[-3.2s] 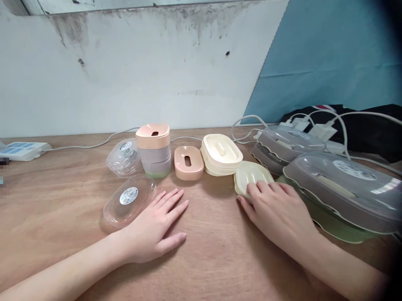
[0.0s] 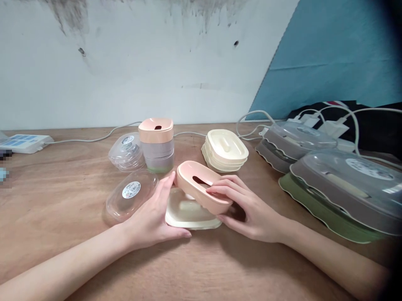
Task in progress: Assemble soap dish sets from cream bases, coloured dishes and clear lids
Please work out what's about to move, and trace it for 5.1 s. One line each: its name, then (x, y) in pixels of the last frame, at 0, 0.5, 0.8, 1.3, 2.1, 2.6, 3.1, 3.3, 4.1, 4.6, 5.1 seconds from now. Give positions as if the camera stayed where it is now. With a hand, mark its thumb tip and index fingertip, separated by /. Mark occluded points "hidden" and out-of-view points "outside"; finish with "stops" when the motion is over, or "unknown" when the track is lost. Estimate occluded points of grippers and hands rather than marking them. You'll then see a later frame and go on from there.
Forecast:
cream soap dish base: (190, 212) (185, 222) (187, 224) (199, 206) (198, 205) (198, 203) stops
pink slotted soap dish: (203, 186) (199, 199) (201, 201) (201, 206) (201, 206) (200, 205) stops
clear lid with sticker: (131, 196) (131, 196) (131, 196) (131, 196) (131, 196) (131, 196) (131, 196) (131, 196) (131, 196) (135, 186) (141, 189)
left hand: (188, 232)/(180, 171) (188, 232)/(183, 177) (187, 231)/(180, 184) (190, 236)/(188, 184) (183, 228)/(186, 186) (185, 228)/(186, 201) (184, 222)/(191, 194) (156, 180)/(157, 169) (140, 160)/(122, 145) (154, 187)/(141, 178) (155, 195)/(146, 168)
right hand: (222, 214)/(207, 195) (223, 228)/(206, 211) (220, 230)/(206, 205) (221, 235)/(202, 199) (220, 235)/(203, 195) (219, 231)/(203, 194) (218, 228)/(203, 194) stops

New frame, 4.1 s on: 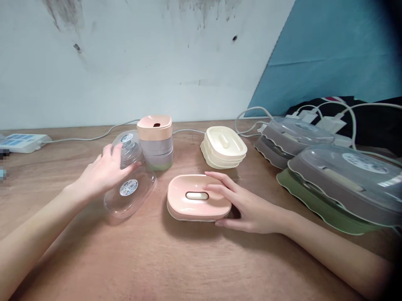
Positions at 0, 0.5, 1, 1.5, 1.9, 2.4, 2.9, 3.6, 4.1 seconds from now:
clear lid with sticker: (130, 193) (135, 183) (140, 185) (162, 184) (175, 184) (198, 194) (199, 195) stops
left hand: (139, 157)/(121, 143) (153, 184)/(140, 175) (154, 191)/(145, 165) (161, 188)/(163, 165) (176, 207)/(173, 172) (193, 224)/(200, 189) (194, 229)/(197, 184) (194, 224)/(199, 186) (189, 225)/(202, 188)
right hand: (217, 222)/(202, 190) (217, 223)/(202, 190) (218, 222)/(203, 189) (217, 222)/(203, 188) (216, 223)/(208, 172) (216, 224)/(213, 164) (218, 224)/(210, 172) (218, 225)/(210, 174) (220, 228)/(213, 178)

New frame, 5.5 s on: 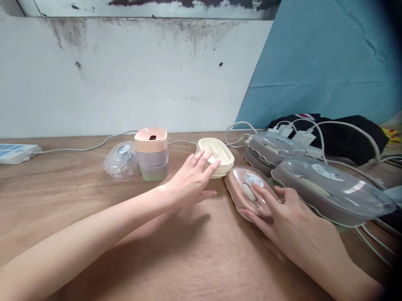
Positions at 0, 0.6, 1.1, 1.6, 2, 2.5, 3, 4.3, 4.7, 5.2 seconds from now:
cream soap dish base: (249, 193) hidden hidden (237, 164) stops
pink slotted soap dish: (251, 195) (237, 170) (236, 162) (241, 166) stops
clear lid with sticker: (253, 186) (240, 162) (239, 156) (241, 159) stops
cream soap dish base: (217, 150) (209, 147) (208, 148) (208, 148) (208, 148) (208, 148) (208, 148) (187, 228) (188, 225) (190, 213)
stack of cream bases: (219, 164) (209, 156) (207, 161) stops
left hand: (212, 194)/(218, 163) (208, 180)/(221, 158) (210, 195)/(223, 178) (175, 238)/(186, 210) (180, 228)/(188, 198) (180, 226)/(187, 200) (180, 226)/(186, 201) (184, 234)/(188, 197) (179, 211)/(182, 196) (182, 244)/(189, 196)
right hand: (246, 203)/(252, 183) (233, 177)/(241, 166) (235, 169)/(241, 158) (206, 218)/(194, 190) (198, 229)/(184, 204) (200, 228)/(185, 205) (203, 223)/(188, 204) (212, 212)/(195, 207) (209, 245)/(192, 195) (206, 234)/(193, 193)

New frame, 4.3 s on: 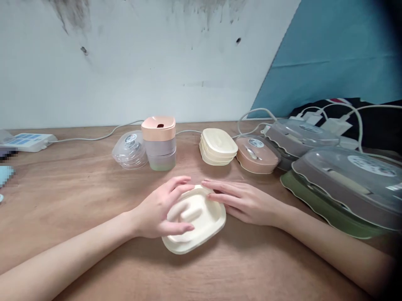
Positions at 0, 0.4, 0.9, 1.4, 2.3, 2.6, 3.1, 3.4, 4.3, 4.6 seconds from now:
cream soap dish base: (195, 218) (196, 215) (198, 204) (194, 204) (193, 204) (193, 204) (206, 215) (207, 216) (205, 213) (202, 217)
pink slotted soap dish: (158, 128) (158, 128) (158, 128) (158, 128) (158, 121) (174, 111) (195, 191) (195, 190) (193, 193) (194, 196)
left hand: (192, 224)/(196, 187) (187, 200)/(190, 186) (190, 233)/(198, 187) (158, 148)/(153, 118) (163, 136)/(158, 133) (173, 151)/(168, 143) (182, 223)/(177, 205) (184, 218)/(177, 206) (173, 218)/(173, 209) (174, 220)/(178, 212)
right hand: (222, 203)/(204, 197) (218, 236)/(200, 185) (215, 225)/(201, 184) (214, 227)/(201, 183) (214, 228)/(199, 182) (214, 227)/(202, 179) (214, 228)/(201, 177) (213, 227)/(200, 177) (214, 219)/(208, 166) (215, 218)/(206, 182)

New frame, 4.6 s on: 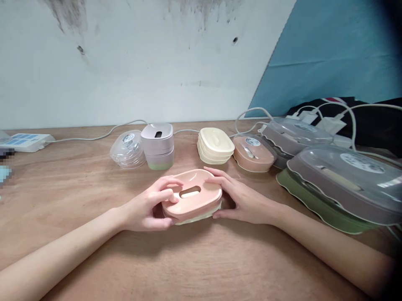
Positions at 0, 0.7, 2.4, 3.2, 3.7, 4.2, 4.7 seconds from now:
cream soap dish base: (200, 215) (190, 196) stops
clear lid with sticker: (127, 143) (127, 143) hidden (186, 187) (191, 193) stops
left hand: (172, 218)/(176, 210) (179, 225)/(179, 213) unknown
right hand: (212, 216)/(204, 181) (214, 215)/(202, 181) (213, 214)/(202, 176) (212, 214)/(201, 177) (212, 213)/(204, 169) (213, 214)/(206, 173) (212, 215)/(200, 174)

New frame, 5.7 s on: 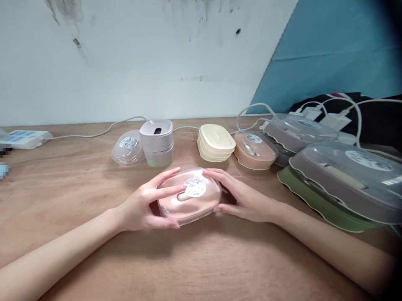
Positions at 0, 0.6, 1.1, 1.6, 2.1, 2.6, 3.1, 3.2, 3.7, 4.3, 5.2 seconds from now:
cream soap dish base: (188, 196) (193, 200) (281, 97) (269, 117) (258, 135) stops
pink slotted soap dish: (190, 200) (196, 206) (286, 99) (258, 135) (263, 139) stops
clear lid with sticker: (191, 192) (198, 198) (298, 81) (263, 128) (266, 130) stops
cream soap dish base: (217, 136) (217, 136) (217, 136) (217, 136) (217, 136) (217, 136) (217, 136) (217, 136) (217, 136) (217, 136) (189, 180)
left hand: (177, 228)/(189, 185) (180, 235)/(189, 177) (179, 218)/(182, 174) (180, 221)/(190, 186) (179, 220)/(192, 190) (180, 221)/(193, 194) (181, 215)/(189, 188) (181, 215)/(189, 188) (181, 215)/(189, 189) (182, 212)/(188, 189) (163, 171)/(170, 166)
right hand: (213, 210)/(201, 172) (218, 225)/(200, 182) (265, 133)/(310, 85) (250, 144)/(277, 130) (247, 168)/(254, 172) (247, 182)/(247, 184) (202, 197)/(190, 181) (203, 198)/(191, 182) (202, 197)/(191, 182) (218, 163)/(217, 142) (214, 192)/(206, 188)

